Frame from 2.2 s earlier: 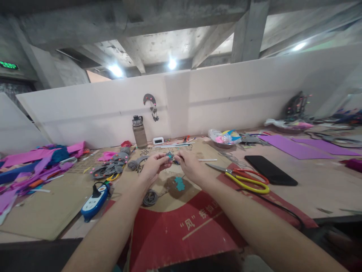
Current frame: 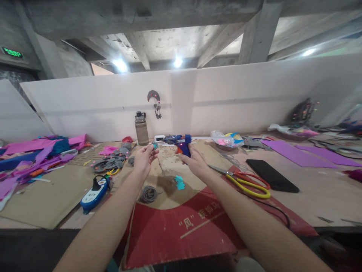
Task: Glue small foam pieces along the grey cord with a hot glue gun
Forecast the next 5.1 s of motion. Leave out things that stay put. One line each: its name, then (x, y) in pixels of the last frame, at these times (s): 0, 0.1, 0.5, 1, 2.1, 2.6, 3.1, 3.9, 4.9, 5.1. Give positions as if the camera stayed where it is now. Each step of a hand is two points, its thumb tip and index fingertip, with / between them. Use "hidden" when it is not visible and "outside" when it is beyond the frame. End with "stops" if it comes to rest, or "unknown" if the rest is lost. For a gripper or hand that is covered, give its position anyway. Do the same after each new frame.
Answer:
blue hot glue gun: (184, 145) (182, 146) (179, 148) (179, 148) (175, 150) (183, 156) (191, 159) (191, 159) hidden hidden
small teal foam piece with grey cord trim: (155, 147) (155, 146) (156, 146) (156, 146) (154, 145) (159, 145) (167, 148) (169, 151) (175, 156) (176, 155)
left hand: (154, 146)/(152, 146) (154, 145)/(152, 147) (155, 146)/(153, 146) (156, 145)/(154, 146) (153, 145)/(151, 145) (158, 146)/(157, 145) (167, 149)/(162, 149) (172, 153)/(169, 150) (179, 159)/(180, 158) (180, 158)/(180, 156)
right hand: (181, 154)/(179, 149) (179, 155)/(178, 151) (178, 157)/(176, 151) (177, 157)/(176, 150) (178, 158)/(174, 150) (184, 160)/(186, 161) (167, 158)/(172, 151) (178, 149)/(176, 157) (179, 149)/(180, 162) (179, 149)/(181, 162)

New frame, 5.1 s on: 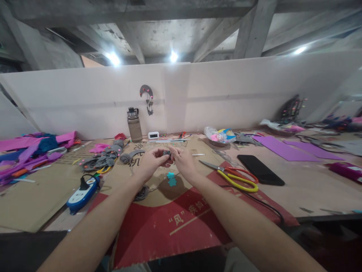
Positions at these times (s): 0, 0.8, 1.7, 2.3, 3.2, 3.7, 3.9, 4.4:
left hand: (171, 156)/(171, 154) (171, 156)/(173, 155) (167, 152)/(167, 151) (167, 153)/(169, 151) (167, 153)/(169, 150) (166, 152)/(167, 148) (165, 151)/(165, 147) (160, 148)/(162, 145)
right hand: (170, 146)/(172, 159) (169, 147)/(169, 158) (170, 151)/(168, 156) (169, 151)/(169, 158) (169, 150)/(169, 156) (171, 154)/(170, 155) (170, 152)/(172, 150) (176, 149)/(176, 152)

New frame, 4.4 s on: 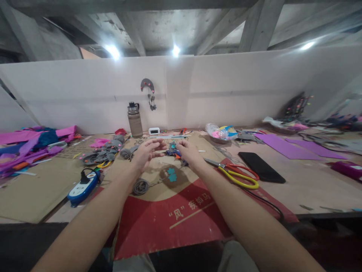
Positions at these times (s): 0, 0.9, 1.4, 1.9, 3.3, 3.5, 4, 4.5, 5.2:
small teal foam piece with grey cord trim: (173, 147) (167, 153) (166, 154) (161, 164) stops
left hand: (160, 143)/(163, 141) (164, 147)/(166, 149) (160, 147)/(161, 149) (159, 146)/(158, 153) (163, 158)/(162, 161) (164, 152)/(162, 154) (166, 149)/(165, 154) (167, 149)/(165, 154) (159, 146)/(160, 153)
right hand: (176, 145)/(177, 148) (172, 152)/(172, 154) (171, 154)/(171, 156) (165, 163)/(164, 164) (170, 154)/(167, 156) (168, 150)/(165, 150) (166, 148)/(164, 150) (168, 148)/(166, 152) (146, 180)/(153, 182)

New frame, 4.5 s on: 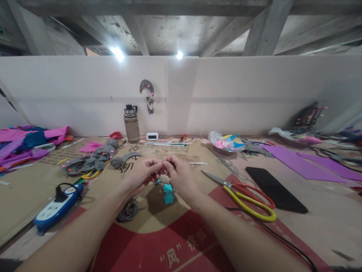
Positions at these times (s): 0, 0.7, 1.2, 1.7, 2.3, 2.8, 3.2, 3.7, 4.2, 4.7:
left hand: (163, 163)/(162, 169) (154, 159)/(155, 166) (159, 167)/(158, 175) (160, 167)/(157, 172) (158, 161)/(158, 164) (149, 154)/(151, 163) (153, 159)/(155, 170) (157, 165)/(154, 171) (157, 169)/(154, 171) (160, 170)/(157, 171)
right hand: (165, 162)/(163, 167) (131, 214)/(141, 214) (156, 166)/(153, 168) (162, 166)/(159, 171) (166, 158)/(165, 167) (134, 215)/(137, 217) (156, 166)/(155, 164) (154, 170)/(157, 170) (155, 169)/(160, 171) (161, 166)/(158, 172)

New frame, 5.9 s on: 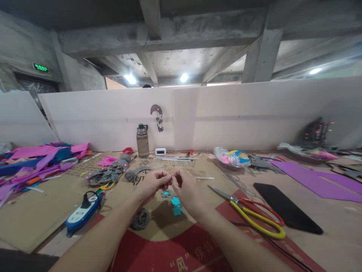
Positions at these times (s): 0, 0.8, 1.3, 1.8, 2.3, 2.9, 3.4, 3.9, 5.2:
small teal foam piece with grey cord trim: (166, 193) (166, 193) (166, 193) (166, 193) (166, 193) (166, 193) (167, 193) (164, 180) (147, 162)
left hand: (171, 176)/(170, 181) (172, 179)/(170, 181) (168, 173)/(166, 178) (171, 175)/(170, 180) (170, 175)/(167, 178) (169, 175)/(168, 177) (168, 191)/(167, 191) (167, 186)/(167, 184) (148, 163)/(145, 162)
right hand: (174, 177)/(173, 180) (172, 176)/(174, 178) (171, 176)/(169, 176) (173, 176)/(171, 180) (173, 174)/(169, 175) (175, 172)/(175, 176) (157, 260)/(148, 252) (170, 181)/(167, 180) (170, 185)/(168, 181)

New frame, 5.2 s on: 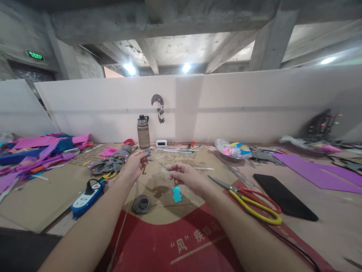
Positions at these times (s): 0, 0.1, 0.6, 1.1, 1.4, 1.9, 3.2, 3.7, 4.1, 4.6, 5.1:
blue hot glue gun: (188, 169) (188, 169) (188, 169) (188, 169) (188, 169) (188, 169) (188, 169) (184, 169) (184, 167) (182, 151) (178, 155)
small teal foam piece with grey cord trim: (148, 153) (144, 152) (134, 148) (142, 150) (148, 151) (163, 158) (165, 158) (159, 153) (158, 153) stops
left hand: (148, 153)/(146, 153) (143, 152)/(141, 151) (133, 148)/(131, 148) unknown
right hand: (170, 174)/(169, 170) (170, 174)/(168, 170) (171, 177)/(168, 175) (171, 207)/(169, 207) (168, 178)/(169, 171) (165, 171)/(168, 165) (166, 177)/(167, 186) (186, 175)/(189, 175) (185, 173)/(187, 173) (180, 164)/(177, 156) (176, 167)/(174, 163)

